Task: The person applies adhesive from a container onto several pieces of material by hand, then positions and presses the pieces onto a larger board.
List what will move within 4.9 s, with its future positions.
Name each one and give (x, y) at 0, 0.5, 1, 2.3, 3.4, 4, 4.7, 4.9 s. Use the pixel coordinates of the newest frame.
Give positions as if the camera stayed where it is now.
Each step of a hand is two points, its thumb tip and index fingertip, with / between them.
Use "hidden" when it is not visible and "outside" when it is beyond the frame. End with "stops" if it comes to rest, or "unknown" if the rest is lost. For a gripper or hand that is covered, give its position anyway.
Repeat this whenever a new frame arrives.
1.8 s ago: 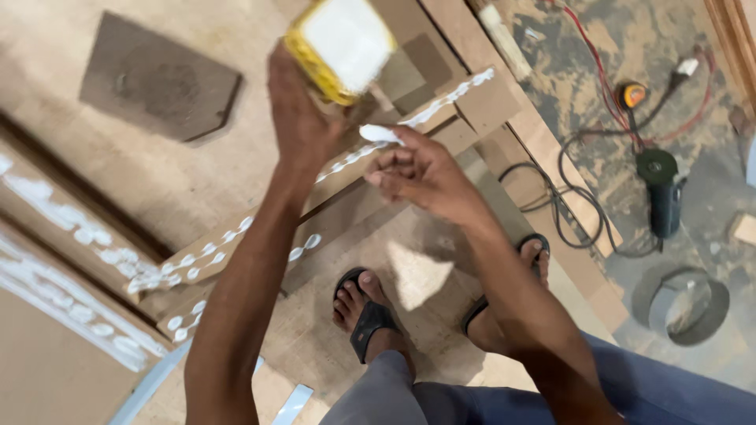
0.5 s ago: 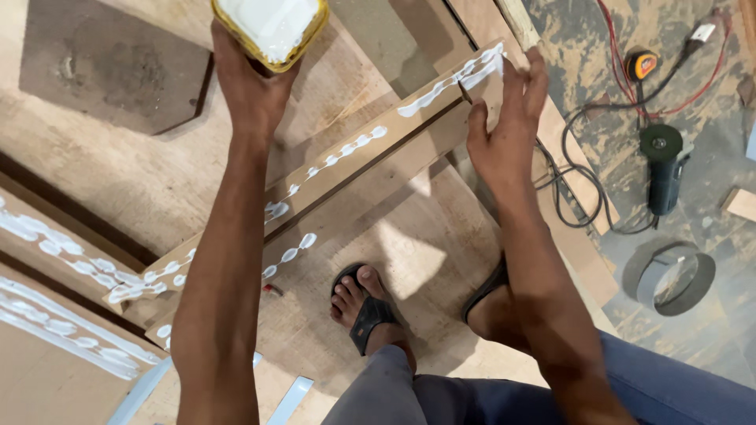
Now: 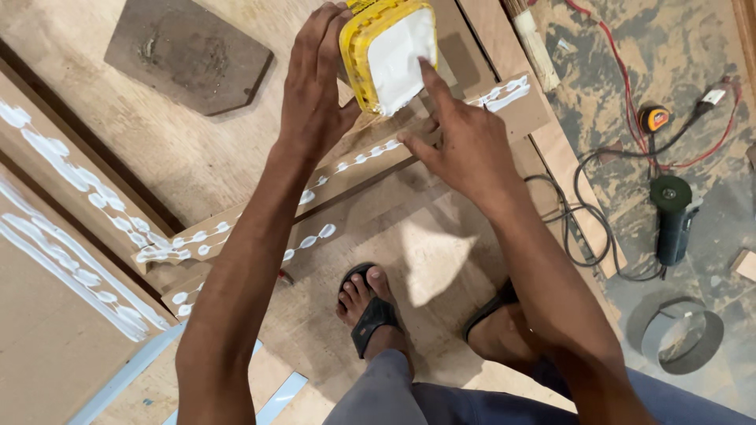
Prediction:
yellow square tub of white glue: (389, 54) (386, 48) (319, 41) (366, 71) (270, 125) (240, 165) (219, 175) (251, 168)
left hand: (381, 90)/(342, 20) (382, 87)/(335, 21) (339, 77)/(292, 29) (348, 101)/(321, 42) (314, 161)/(240, 139) (285, 193)/(208, 181) (265, 195)/(165, 185) (268, 195)/(180, 173)
right hand: (398, 142)/(420, 62) (398, 160)/(403, 98) (460, 144)/(486, 111) (379, 164)/(386, 70) (431, 174)/(440, 136) (373, 196)/(384, 156) (326, 218)/(325, 182) (313, 251)/(304, 177)

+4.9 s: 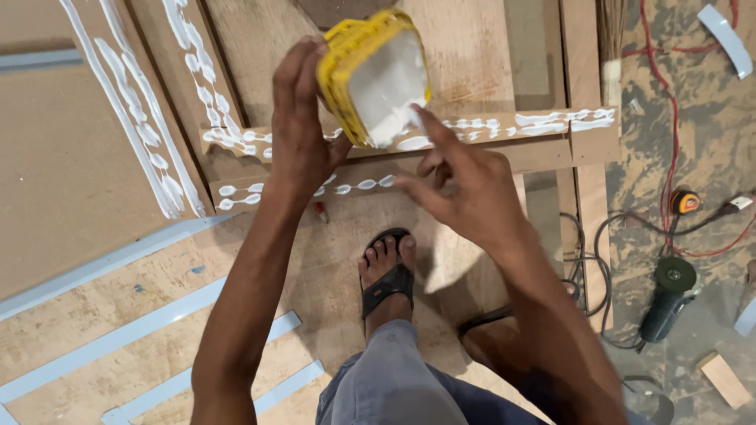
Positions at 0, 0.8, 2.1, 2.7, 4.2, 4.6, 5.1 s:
yellow square tub of white glue: (374, 80) (434, 44) (494, 80) (498, 85) (442, 74) (425, 70) (398, 79)
left hand: (365, 118)/(323, 52) (435, 91)/(392, 26) (489, 131)/(471, 77) (488, 133)/(473, 79) (453, 116)/(418, 65) (446, 108)/(398, 54) (403, 118)/(359, 56)
right hand: (398, 182)/(421, 107) (471, 174)/(465, 118) (605, 162)/(622, 128) (599, 184)/(618, 152) (475, 172)/(526, 156) (415, 191)/(473, 158) (443, 182)/(474, 130)

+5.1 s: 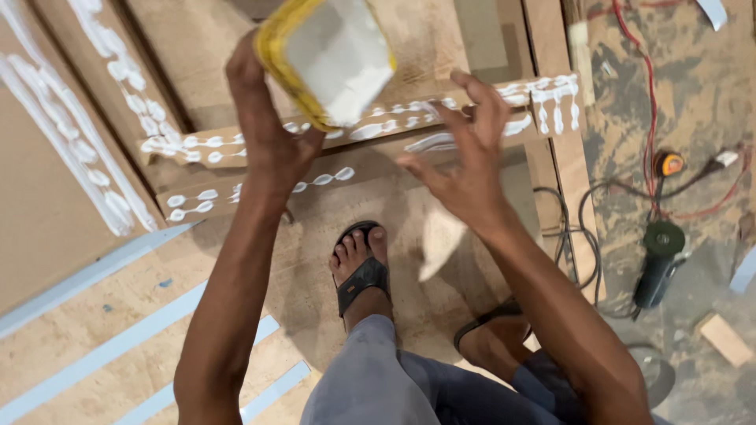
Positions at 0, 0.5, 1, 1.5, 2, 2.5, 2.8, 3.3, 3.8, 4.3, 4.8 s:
yellow square tub of white glue: (326, 61) (348, 68) (339, 45) (358, 44) (363, 54) (362, 63) (366, 73) (361, 85) (290, 91) (127, 210) (169, 197)
left hand: (343, 103)/(272, 40) (346, 115)/(284, 53) (364, 95)/(298, 53) (380, 98)/(325, 55) (386, 103)/(329, 57) (386, 108)/(328, 60) (368, 107)/(316, 48) (342, 115)/(298, 64) (311, 118)/(221, 104) (207, 224)/(116, 253) (234, 217)/(143, 236)
right hand: (388, 167)/(416, 108) (355, 200)/(361, 107) (405, 177)/(407, 127) (494, 162)/(532, 135) (427, 183)/(474, 151) (394, 204)/(435, 157) (423, 184)/(419, 146) (355, 192)/(365, 92) (388, 185)/(368, 140) (320, 198)/(300, 170) (370, 189)/(347, 161)

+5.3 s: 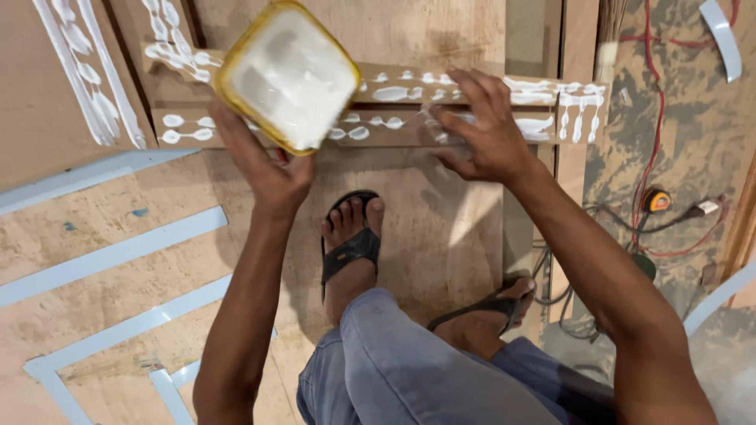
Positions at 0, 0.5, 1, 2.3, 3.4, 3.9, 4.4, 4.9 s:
yellow square tub of white glue: (287, 78) (364, 75) (346, 20) (273, 54) (354, 72) (209, 166) (104, 212) outside
left hand: (318, 126)/(238, 85) (338, 113)/(313, 55) (349, 77)/(286, 23) (309, 110)/(215, 76) (362, 123)/(290, 71) (257, 201)/(140, 186) (162, 221)/(54, 246) outside
right hand: (432, 152)/(427, 108) (364, 179)/(365, 61) (404, 143)/(405, 62) (406, 173)/(388, 135) (531, 79)/outside outside (331, 28)/outside outside

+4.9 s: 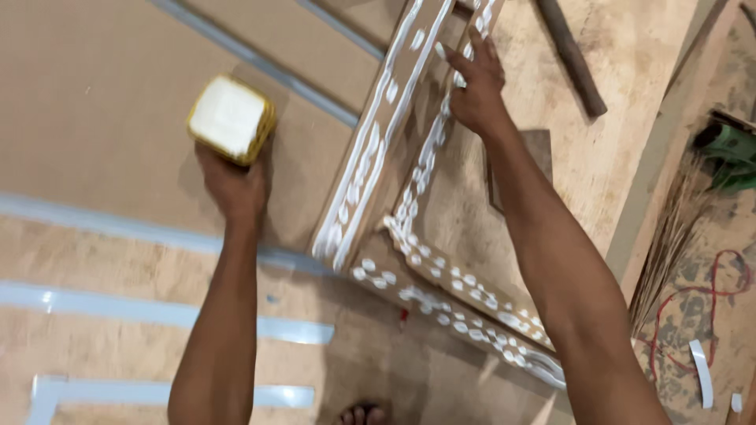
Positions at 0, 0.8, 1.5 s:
right hand: (464, 91)/(444, 49) (431, 91)/(411, 53) (485, 193)/(547, 142)

